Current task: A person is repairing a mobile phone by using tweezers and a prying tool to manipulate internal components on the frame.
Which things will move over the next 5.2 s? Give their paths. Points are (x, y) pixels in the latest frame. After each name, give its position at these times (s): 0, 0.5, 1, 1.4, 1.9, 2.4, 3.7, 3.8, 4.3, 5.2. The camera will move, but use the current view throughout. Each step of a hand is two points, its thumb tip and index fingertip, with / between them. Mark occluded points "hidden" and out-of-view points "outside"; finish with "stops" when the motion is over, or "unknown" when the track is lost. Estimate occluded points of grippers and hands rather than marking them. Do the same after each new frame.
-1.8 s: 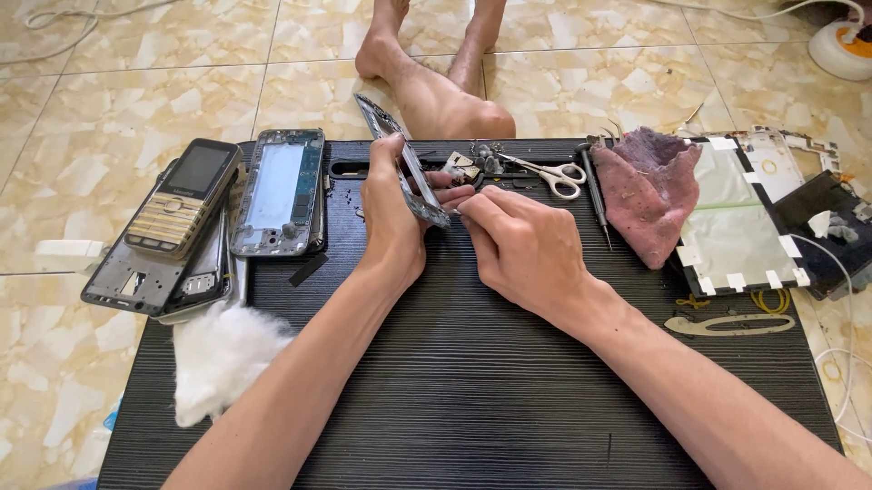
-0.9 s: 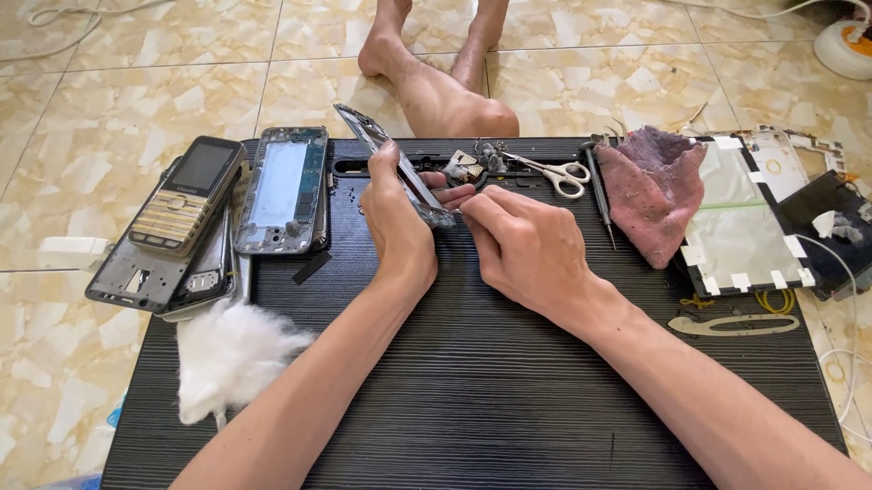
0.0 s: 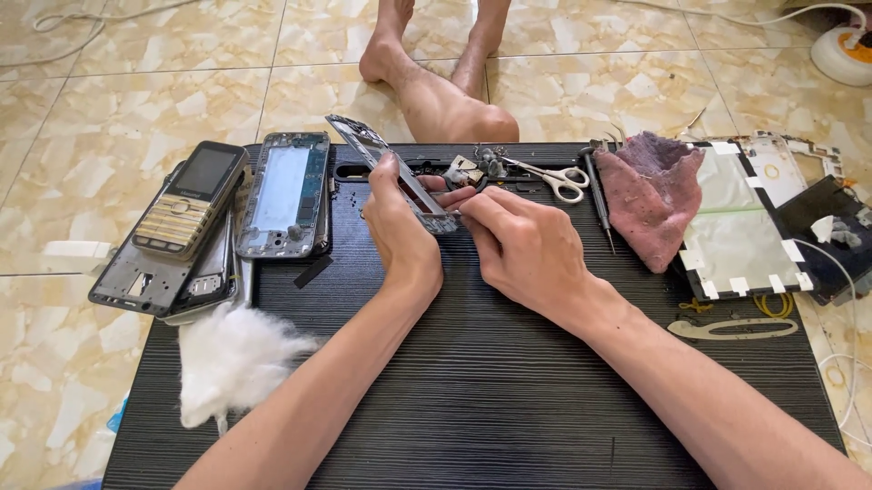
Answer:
gray phone mid-frame: (399, 174) (403, 172) (403, 172) (416, 164) (412, 167) (416, 164) (410, 168) (409, 168) (415, 155) (429, 147)
left hand: (379, 149)/(436, 181) (387, 154)/(441, 186) (388, 152)/(443, 186) (417, 150)/(458, 190) (404, 148)/(449, 189) (418, 149)/(460, 190) (395, 148)/(450, 186) (396, 147)/(449, 184) (422, 142)/(444, 171) (441, 145)/(457, 168)

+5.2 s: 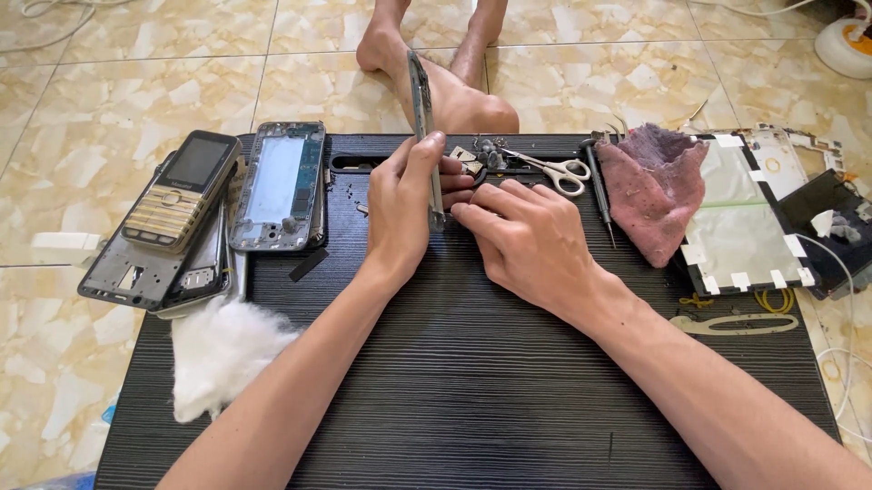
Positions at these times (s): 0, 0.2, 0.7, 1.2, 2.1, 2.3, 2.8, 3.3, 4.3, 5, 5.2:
gray phone mid-frame: (426, 136) (428, 136) (435, 134) (437, 136) (437, 135) (435, 136) (439, 137) (441, 136) (443, 139) (444, 139) (434, 140)
left hand: (439, 134)/(456, 158) (441, 133)/(458, 169) (449, 141)/(464, 177) (452, 143)/(464, 181) (451, 143)/(464, 180) (451, 142)/(463, 177) (453, 139)/(465, 179) (455, 143)/(466, 179) (459, 146)/(467, 182) (456, 145)/(468, 181) (437, 141)/(468, 151)

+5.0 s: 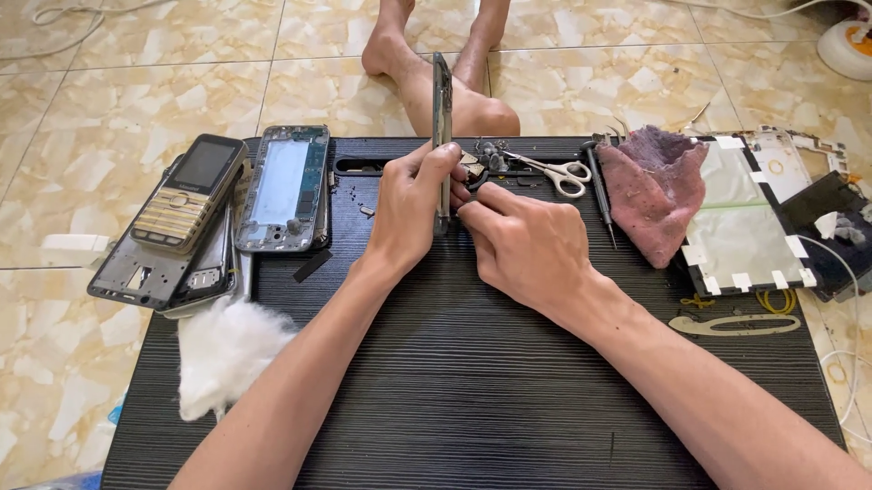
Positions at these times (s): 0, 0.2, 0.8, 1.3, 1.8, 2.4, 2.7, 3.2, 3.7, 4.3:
left hand: (455, 147)/(467, 181) (436, 142)/(466, 152) (451, 147)/(461, 118) (455, 150)/(469, 124) (467, 143)/(480, 140) (461, 147)/(474, 133) (456, 149)/(469, 127) (457, 147)/(474, 141) (457, 148)/(475, 142) (447, 140)/(469, 136)

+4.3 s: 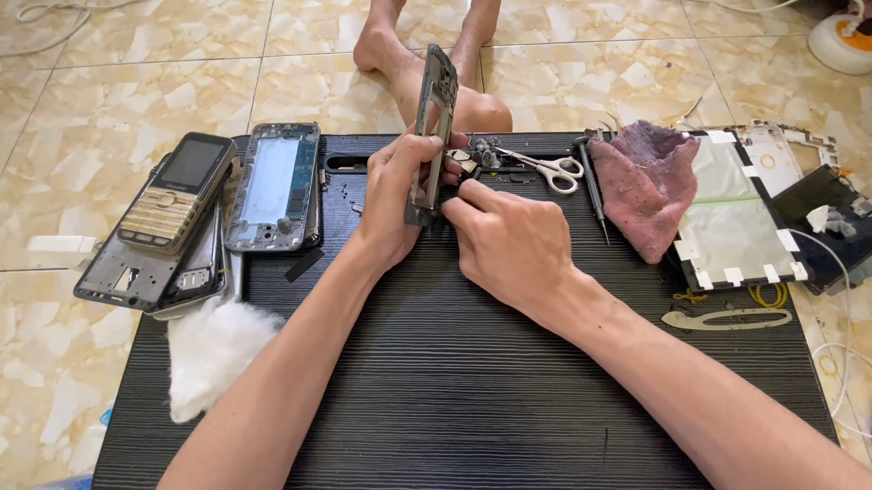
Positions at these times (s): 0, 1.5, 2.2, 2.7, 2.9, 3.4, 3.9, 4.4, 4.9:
gray phone mid-frame: (431, 135) (437, 140) (415, 137) (419, 137) (414, 141) stops
left hand: (437, 135)/(460, 132) (452, 145)/(469, 142) (412, 143)/(425, 104) (395, 98)/(444, 100) (384, 100)/(455, 137) (380, 113)/(454, 148) (379, 117)/(454, 150) (385, 122)/(459, 153) (385, 122)/(460, 155)
right hand: (462, 211)/(461, 227) (464, 218)/(461, 231) (469, 210)/(460, 217) (473, 216)/(459, 207) (474, 220)/(468, 220) stops

